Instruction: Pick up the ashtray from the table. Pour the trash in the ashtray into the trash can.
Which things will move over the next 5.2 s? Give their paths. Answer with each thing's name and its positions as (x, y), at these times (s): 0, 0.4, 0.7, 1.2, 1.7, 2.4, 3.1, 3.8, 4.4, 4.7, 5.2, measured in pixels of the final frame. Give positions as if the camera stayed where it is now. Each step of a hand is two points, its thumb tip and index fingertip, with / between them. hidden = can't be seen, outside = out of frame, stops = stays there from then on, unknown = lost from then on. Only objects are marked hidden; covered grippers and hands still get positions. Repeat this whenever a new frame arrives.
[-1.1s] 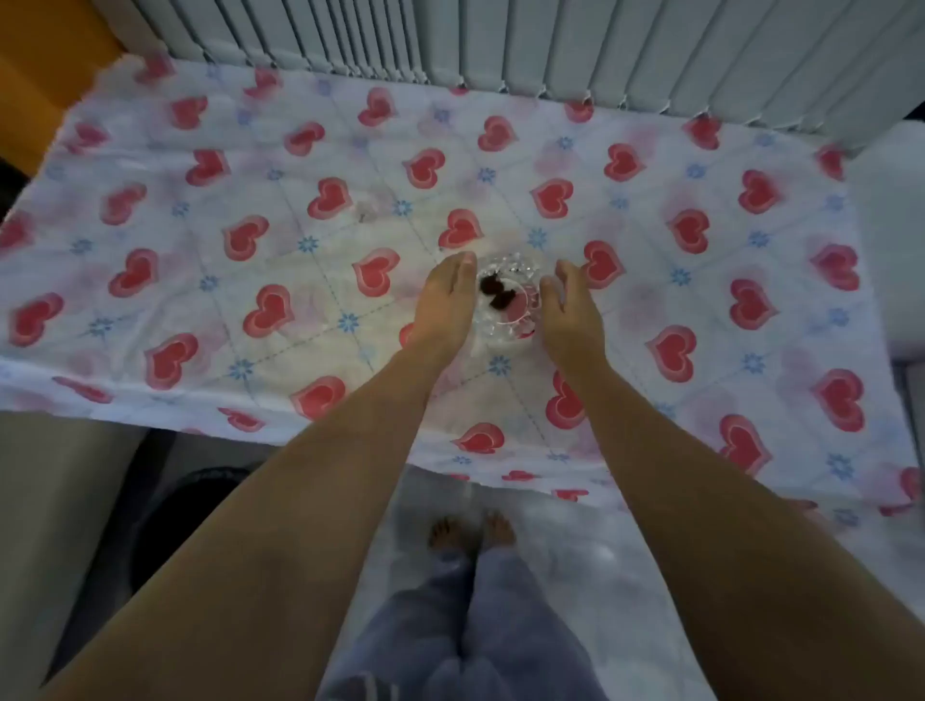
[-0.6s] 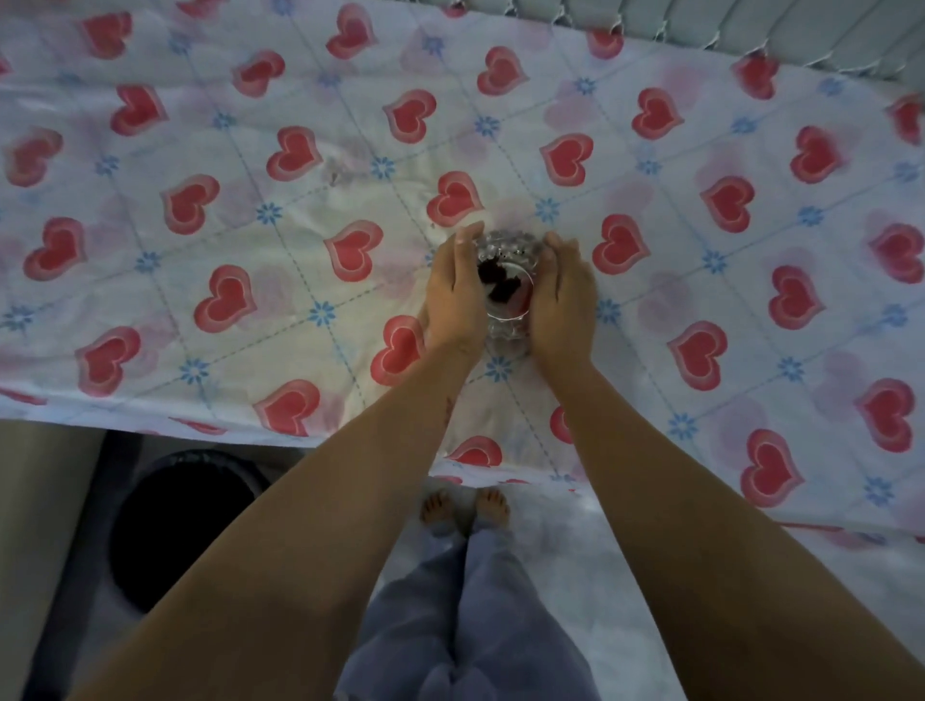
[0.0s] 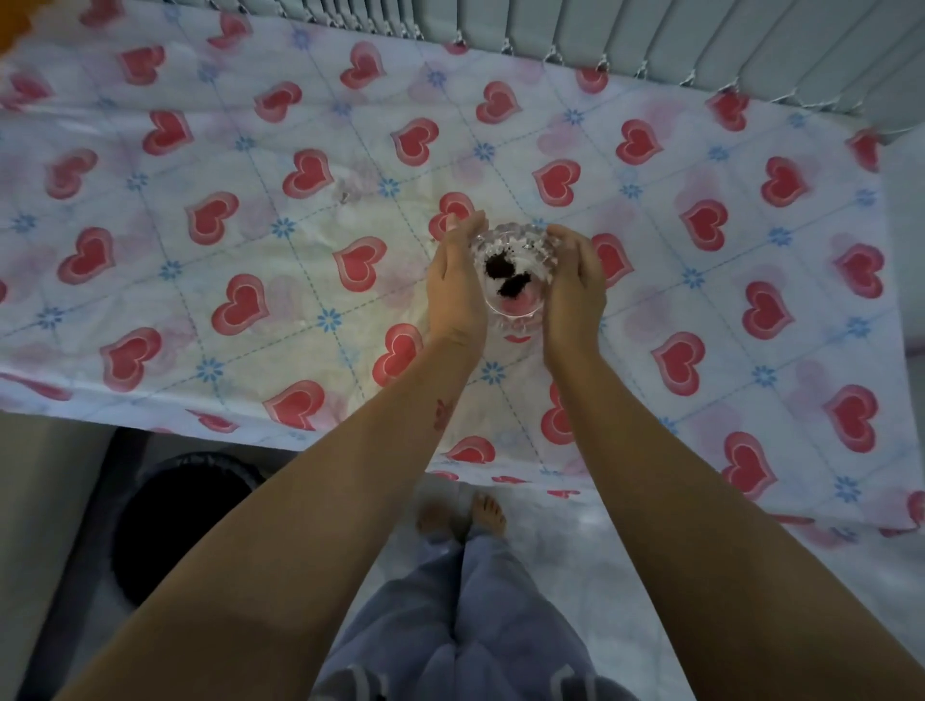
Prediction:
clear glass ashtray: (513, 272) (491, 283) (425, 317) (306, 454) (131, 568) (190, 542) (214, 513) (216, 491) (235, 486) (219, 490) (204, 495)
black round trash can: (185, 528) (185, 528) (185, 528) (185, 528) (185, 528) (185, 528) (207, 516) (197, 504) (193, 506) (189, 505) (198, 506)
dark brown trash scraps: (506, 275) (484, 282) (414, 322) (289, 463) (112, 577) (181, 547) (210, 516) hidden hidden hidden hidden
left hand: (457, 225)/(490, 216) (418, 229)/(470, 221) (343, 282)/(393, 263) (208, 455)/(233, 428) (13, 588)/(61, 554) (133, 558)/(153, 539) (143, 588)/(132, 577) (125, 553)/(107, 541) (125, 554)/(107, 545) (117, 558)/(100, 550) (133, 574)/(125, 564)
right hand: (569, 247)/(547, 233) (558, 240)/(531, 226) (480, 262)/(450, 252) (335, 393)/(303, 386) (132, 524)/(123, 510) (186, 510)/(171, 518) (206, 491)/(201, 491) (196, 474)/(193, 468) (216, 472)/(213, 468) (195, 476)/(196, 469) (191, 476)/(183, 475)

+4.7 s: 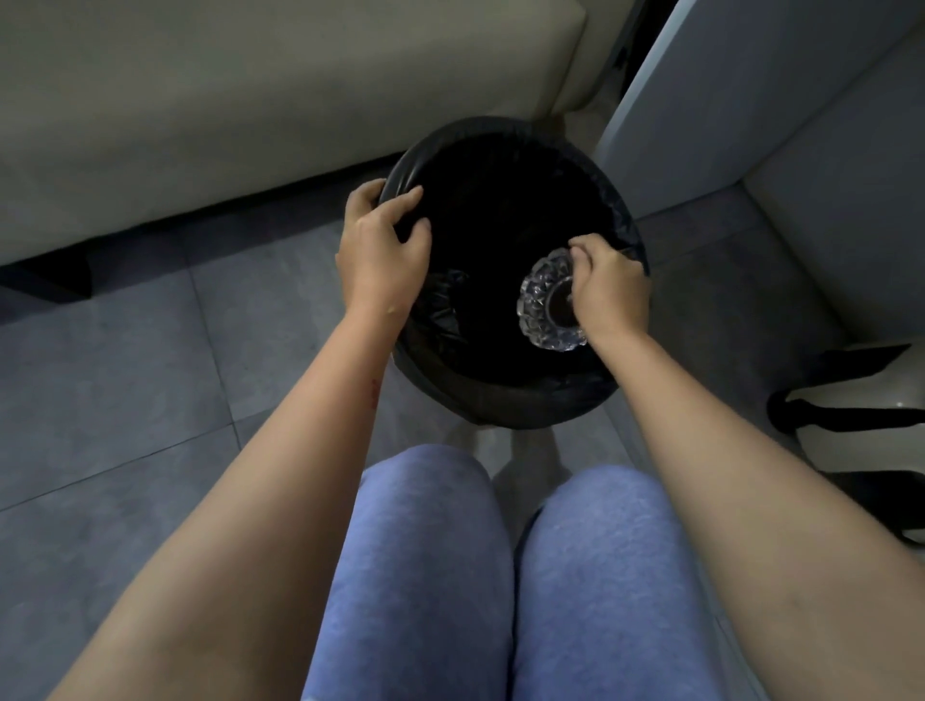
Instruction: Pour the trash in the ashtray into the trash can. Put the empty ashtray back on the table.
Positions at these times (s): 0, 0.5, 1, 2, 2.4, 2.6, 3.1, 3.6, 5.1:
clear glass ashtray: (556, 299) (551, 281) (544, 275) hidden hidden hidden hidden hidden hidden
black round trash can: (516, 272) (500, 287) (494, 254) stops
left hand: (421, 215)/(413, 184) (384, 262)/(384, 241) (509, 223)/(509, 221) unknown

